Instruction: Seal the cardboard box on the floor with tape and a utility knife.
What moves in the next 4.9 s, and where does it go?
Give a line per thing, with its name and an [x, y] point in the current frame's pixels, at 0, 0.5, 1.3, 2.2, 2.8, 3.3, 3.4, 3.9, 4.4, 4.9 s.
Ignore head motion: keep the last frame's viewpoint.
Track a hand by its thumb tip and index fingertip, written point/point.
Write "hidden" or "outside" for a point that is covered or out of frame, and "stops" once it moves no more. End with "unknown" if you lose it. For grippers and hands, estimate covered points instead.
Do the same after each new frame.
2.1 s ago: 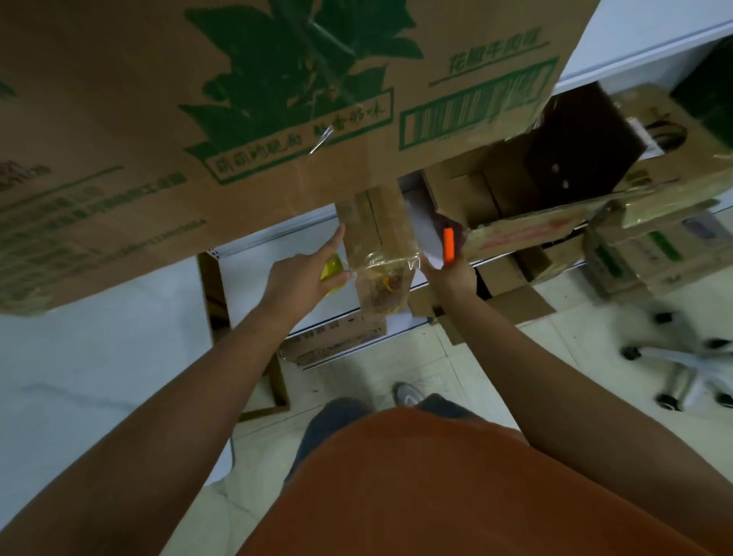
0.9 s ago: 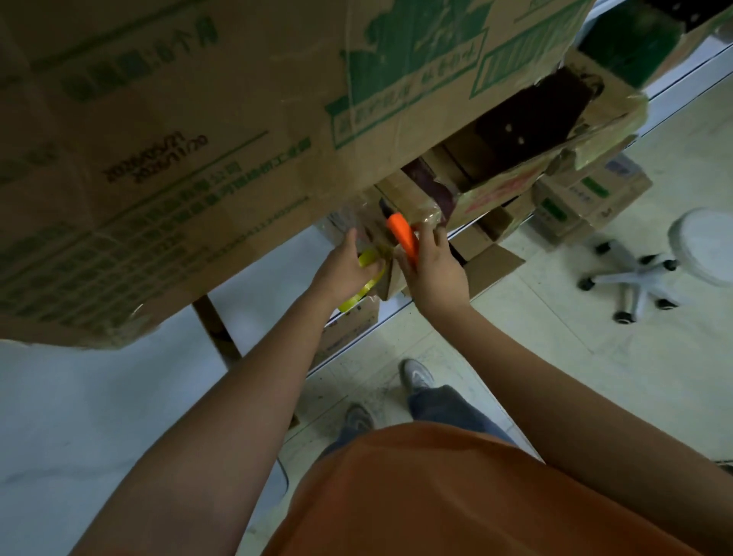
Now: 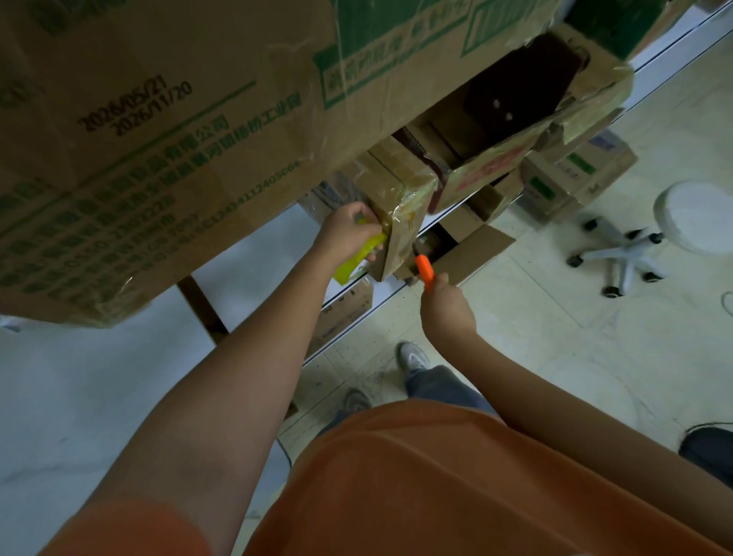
yellow tape roll: [359, 258] [354, 263] [324, 291] [178, 344] [216, 312] [306, 332] [305, 329] [311, 331] [307, 323] [309, 313]
orange utility knife: [425, 269] [399, 264] [393, 184] [364, 196] [335, 238] [340, 200] [342, 199] [323, 253] [374, 249] [341, 262]
flat cardboard box with grill picture: [378, 201] [378, 201] [369, 207] [302, 257] [308, 247] [315, 258] stops
left hand: [378, 230]/[376, 229] [375, 241]/[371, 236] [328, 256]/[326, 258] [196, 286]/[169, 299] [257, 259]/[226, 260] [315, 311]/[305, 298] [314, 308]/[305, 295] [326, 301]/[315, 275] [328, 312]/[309, 261] [336, 312]/[307, 252]
right hand: [433, 297]/[437, 287] [414, 293]/[417, 277] [369, 218]/[406, 171] [392, 216]/[345, 160] [313, 264]/[329, 263] [344, 223]/[352, 206] [346, 223]/[351, 204] [313, 279]/[335, 283] [344, 279]/[349, 281] [321, 293]/[331, 274]

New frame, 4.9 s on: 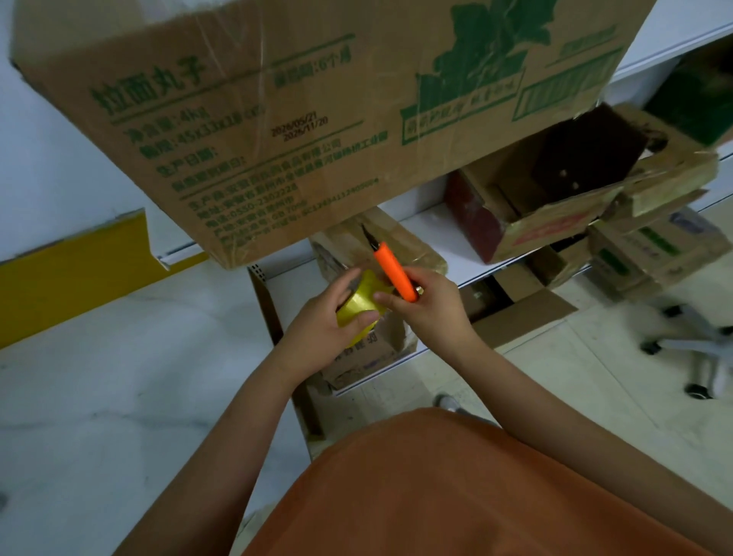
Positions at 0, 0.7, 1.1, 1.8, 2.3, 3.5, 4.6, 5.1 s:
yellow tape roll: [361, 306] [364, 315] [370, 320] [372, 330] [382, 324] [405, 312] [375, 318] [363, 327]
orange utility knife: [394, 271] [397, 280] [431, 260] [451, 245] [442, 237] [428, 235] [472, 256] [415, 263]
flat cardboard box with grill picture: [376, 269] [376, 269] [376, 269] [376, 269] [376, 269] [373, 263] [374, 263] [359, 270]
left hand: [383, 308]/[368, 258] [384, 310]/[371, 279] [394, 304]/[382, 289] [386, 315]/[360, 337] [396, 309]/[374, 325] [420, 278]/[413, 280] [385, 292]/[383, 301] [362, 290]/[363, 301]
right hand: [373, 293]/[384, 280] [385, 293]/[389, 297] [411, 277]/[413, 278] [438, 266]/[441, 270] [434, 259]/[439, 259] [428, 240]/[440, 220] [462, 266]/[476, 247] [408, 268]/[418, 238]

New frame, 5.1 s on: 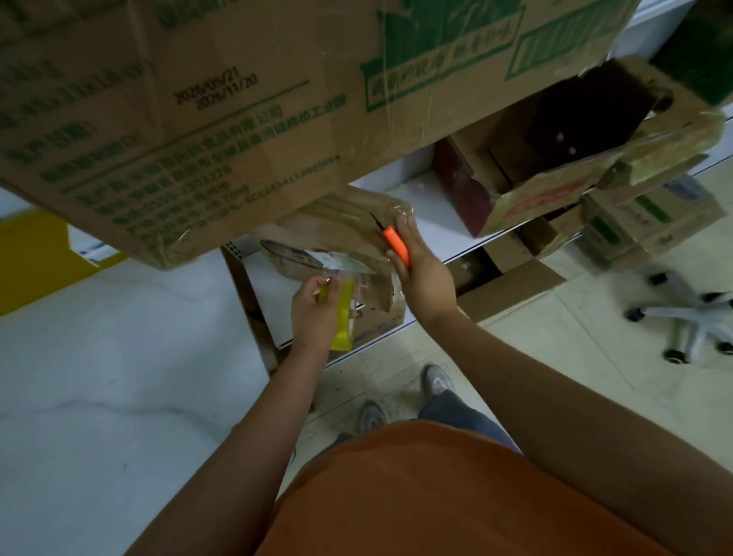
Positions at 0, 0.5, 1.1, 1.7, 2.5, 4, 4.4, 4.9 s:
yellow tape roll: [340, 314] [324, 332] [290, 356] [305, 374] [470, 291] [566, 193] [566, 194] [558, 196]
orange utility knife: [396, 244] [364, 265] [371, 236] [426, 287] [568, 232] [686, 213] [684, 224] [625, 206]
flat cardboard box with grill picture: [334, 252] [312, 262] [345, 251] [337, 257] [315, 267] stops
cardboard box with red sides: [538, 151] [538, 151] [538, 151] [538, 151] [538, 151] [578, 181] [589, 205] [565, 221]
left hand: [339, 275]/[339, 286] [327, 287]/[327, 299] [288, 312]/[290, 327] [301, 339]/[304, 341] [474, 265]/[463, 267] [580, 194]/[566, 175] [604, 199]/[573, 179] [585, 182]/[556, 180]
right hand: [388, 250]/[399, 216] [357, 290]/[381, 238] [353, 255]/[403, 210] [401, 271]/[415, 297] [563, 246]/[563, 253] [695, 212]/[683, 211] [692, 234]/[666, 225] [630, 205]/[620, 204]

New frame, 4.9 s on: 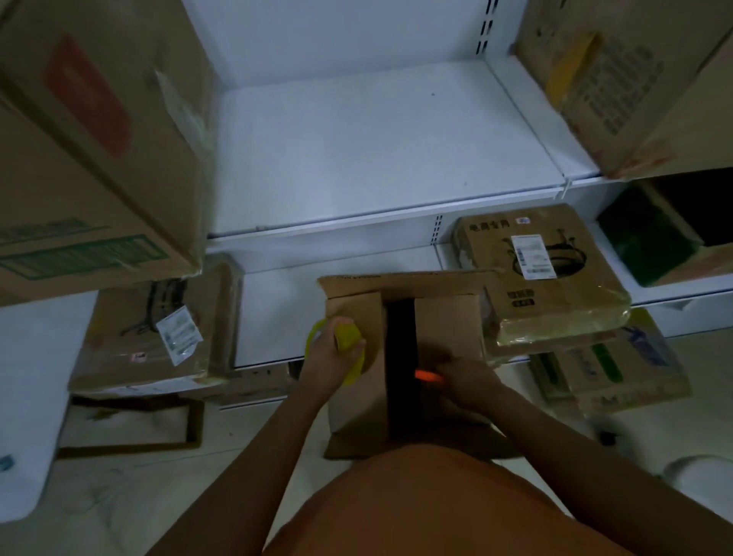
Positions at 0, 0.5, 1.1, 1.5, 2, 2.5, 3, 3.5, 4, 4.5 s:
yellow tape roll: [337, 347] [342, 348] [332, 356] [350, 348] [343, 367] [352, 347] [374, 342] [389, 333] [382, 315] [385, 311]
orange utility knife: [428, 376] [427, 271] [414, 294] [422, 320] [452, 369] [486, 357] [469, 329] [446, 288] [439, 288] [448, 281]
cardboard box with red sides: [407, 361] [410, 359] [407, 355] [409, 350] [409, 365] [409, 365] [406, 353] [391, 322] [385, 305] [385, 305]
left hand: [366, 342]/[350, 327] [381, 358]/[366, 348] [363, 368]/[356, 340] [379, 362]/[376, 371] [359, 351]/[366, 340] [372, 317]/[371, 314] [391, 320]/[397, 313] [405, 308]/[411, 306] [419, 296]/[418, 294] [419, 294]/[420, 290]
right hand: [427, 378]/[431, 370] [427, 274]/[439, 275] [414, 327]/[426, 263] [437, 328]/[420, 288] [448, 381]/[434, 353] [459, 382]/[480, 344] [453, 340]/[478, 323] [426, 310]/[458, 276] [413, 298]/[424, 304] [420, 286]/[427, 298]

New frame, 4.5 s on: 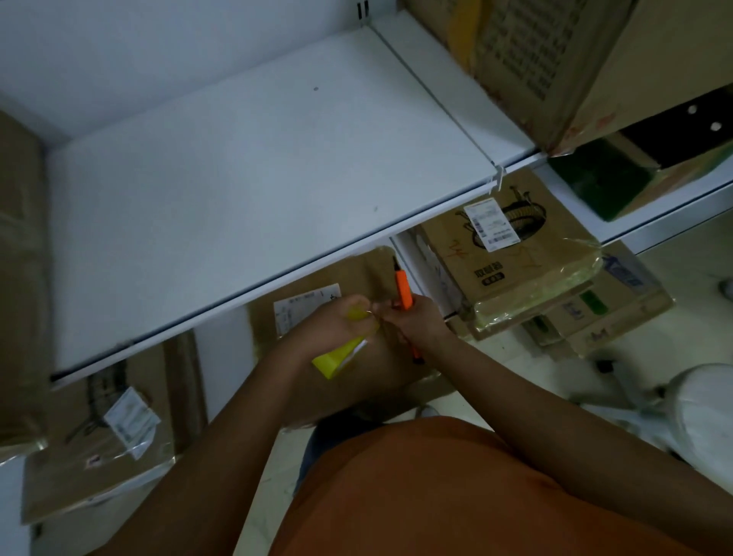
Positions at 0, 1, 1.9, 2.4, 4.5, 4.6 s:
yellow tape roll: [344, 346] [287, 330] [309, 324] [307, 324] [361, 404] [362, 406]
orange utility knife: [404, 292] [480, 263] [461, 276] [451, 288] [359, 331] [396, 346]
cardboard box with red sides: [344, 335] [344, 335] [344, 335] [344, 335] [353, 303] [352, 302]
left hand: [376, 316]/[376, 310] [308, 321]/[285, 331] [327, 307]/[313, 301] [323, 306]/[305, 307] [367, 386]/[363, 386] [370, 377]/[352, 374]
right hand: [376, 306]/[386, 317] [459, 273]/[463, 282] [451, 291]/[458, 295] [426, 303]/[451, 301] [370, 345]/[367, 321] [397, 361]/[409, 351]

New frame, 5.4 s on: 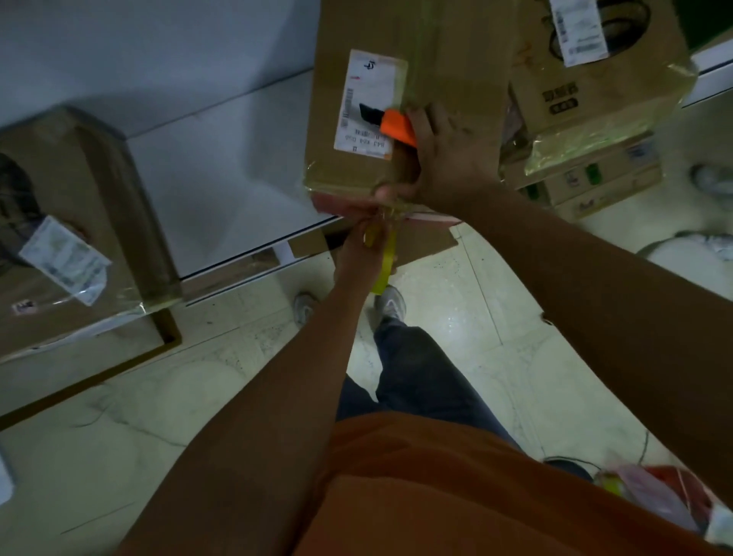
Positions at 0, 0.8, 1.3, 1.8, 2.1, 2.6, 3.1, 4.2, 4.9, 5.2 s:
yellow tape roll: [383, 254] [380, 256] [357, 261] [371, 280] [405, 264] [383, 248] [227, 192] [309, 208] [351, 231] [377, 238]
orange utility knife: [396, 126] [407, 231] [472, 238] [428, 168] [464, 164] [512, 151] [596, 193] [533, 169] [441, 177] [417, 183]
cardboard box with red sides: [407, 103] [413, 112] [413, 112] [428, 100] [422, 105] [422, 105] [422, 105] [422, 105] [413, 91] [428, 78]
left hand: [395, 222]/[390, 223] [391, 231]/[388, 218] [363, 229]/[364, 231] [347, 236]/[354, 232] [401, 232]/[430, 210] [413, 232]/[412, 175] [254, 195]/[214, 194] [317, 200]/[293, 206] [364, 216]/[343, 222] [400, 227]/[385, 232]
right hand: [381, 191]/[409, 104] [407, 233]/[420, 232] [466, 257]/[475, 217] [397, 194]/[417, 194] [431, 201]/[447, 206] [471, 183]/[480, 194] [550, 202]/[557, 212] [504, 169]/[501, 183] [413, 176]/[424, 187] [412, 193]/[431, 194]

